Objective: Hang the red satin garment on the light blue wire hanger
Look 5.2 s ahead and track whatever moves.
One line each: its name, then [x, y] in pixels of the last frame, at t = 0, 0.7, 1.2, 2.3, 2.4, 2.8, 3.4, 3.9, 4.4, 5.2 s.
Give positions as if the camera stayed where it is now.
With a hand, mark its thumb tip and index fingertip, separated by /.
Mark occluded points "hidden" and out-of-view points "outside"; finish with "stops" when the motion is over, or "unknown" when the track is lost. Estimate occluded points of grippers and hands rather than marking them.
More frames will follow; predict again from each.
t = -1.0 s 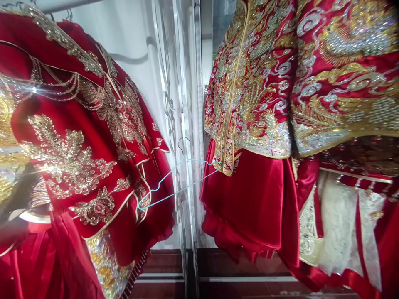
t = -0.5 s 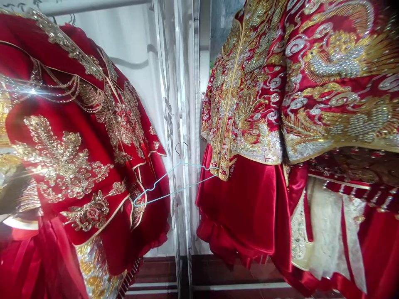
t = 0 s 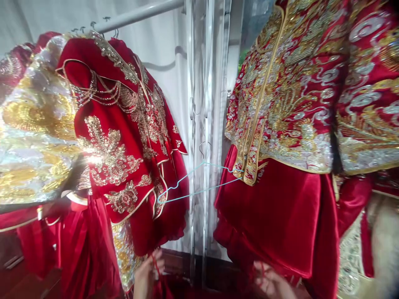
red satin dress: [199, 291] [202, 249] [206, 240] [201, 250] [202, 253] [206, 257] [206, 266] [215, 269] [212, 269] [214, 265]
left hand: [153, 244]/[156, 239] [154, 192]/[155, 190] [151, 188]/[152, 188] [172, 180]/[169, 188] [174, 181]/[171, 188] [169, 212]/[165, 211] [149, 231]/[149, 238] [161, 229]/[161, 223] [163, 230]/[162, 216] [161, 230]/[161, 217]
right hand: [262, 263]/[259, 253] [258, 217]/[251, 208] [252, 186]/[250, 178] [233, 181]/[232, 183] [233, 181]/[232, 183] [250, 205]/[245, 200] [256, 235]/[254, 241] [270, 243]/[266, 227] [269, 243]/[266, 239] [268, 243]/[265, 237]

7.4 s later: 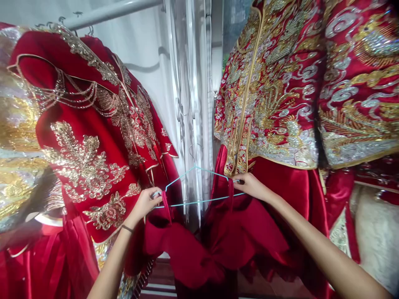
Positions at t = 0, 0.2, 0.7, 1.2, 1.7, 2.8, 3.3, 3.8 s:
red satin dress: [209, 253] [205, 257] [199, 260] [195, 263] [203, 251] [210, 251] [201, 254] [198, 257]
left hand: [165, 196]/[163, 198] [158, 201]/[159, 191] [146, 224]/[146, 224] [159, 195]/[160, 194] [163, 193]/[160, 190] [225, 187]/[226, 194] [171, 186]/[165, 181] [160, 189]/[159, 181]

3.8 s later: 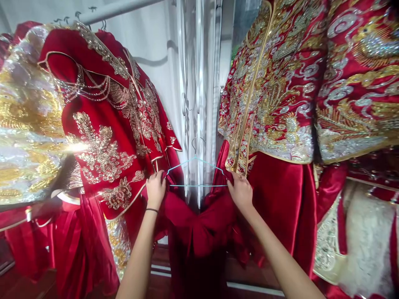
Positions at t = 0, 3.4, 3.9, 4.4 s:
red satin dress: [196, 237] hidden [196, 245] [198, 235]

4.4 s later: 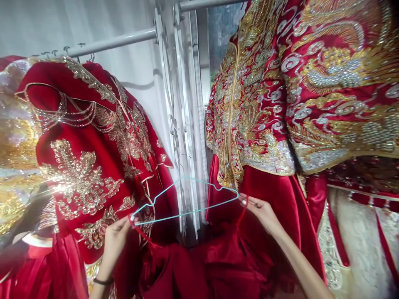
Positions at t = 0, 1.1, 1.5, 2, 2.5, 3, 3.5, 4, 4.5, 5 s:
red satin dress: [196, 270] [183, 277] [197, 277] [199, 295] [202, 293] [200, 288] [195, 293] [197, 265] [202, 258] [204, 269]
light blue wire hanger: [185, 198] [188, 198] [189, 194] [191, 195] [191, 195] [191, 195] [191, 195] [191, 195] [193, 193] [194, 195]
left hand: [133, 220]/[135, 216] [149, 206]/[150, 210] [159, 211]/[160, 201] [153, 291]/[150, 292] [148, 257]/[151, 247] outside/[149, 292] [146, 245]/[142, 232] [146, 205]/[144, 198] [161, 202]/[160, 205] [159, 210]/[156, 204]
right hand: [243, 201]/[238, 194] [215, 193]/[216, 196] [227, 201]/[223, 191] [233, 266]/[243, 274] [254, 247]/[252, 246] [263, 263]/[261, 260] [238, 238]/[239, 221] [247, 209]/[246, 201] [243, 194]/[239, 188] [229, 193]/[231, 192]

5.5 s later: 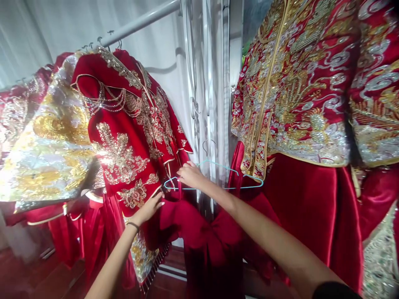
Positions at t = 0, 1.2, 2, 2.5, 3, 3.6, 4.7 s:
red satin dress: [212, 239] [216, 232] [224, 231] [226, 239] [219, 234] [217, 232] [210, 237]
left hand: [163, 203]/[166, 194] [179, 186]/[176, 186] [232, 194]/[235, 196] [237, 196]/[241, 200] [246, 192]/[252, 204] [232, 194]/[233, 192] [172, 181]/[171, 177]
right hand: [179, 178]/[180, 177] [212, 184]/[208, 175] [262, 179]/[260, 182] [241, 191]/[244, 180] [250, 184]/[246, 178] [243, 182]/[241, 173] [248, 179]/[247, 176]

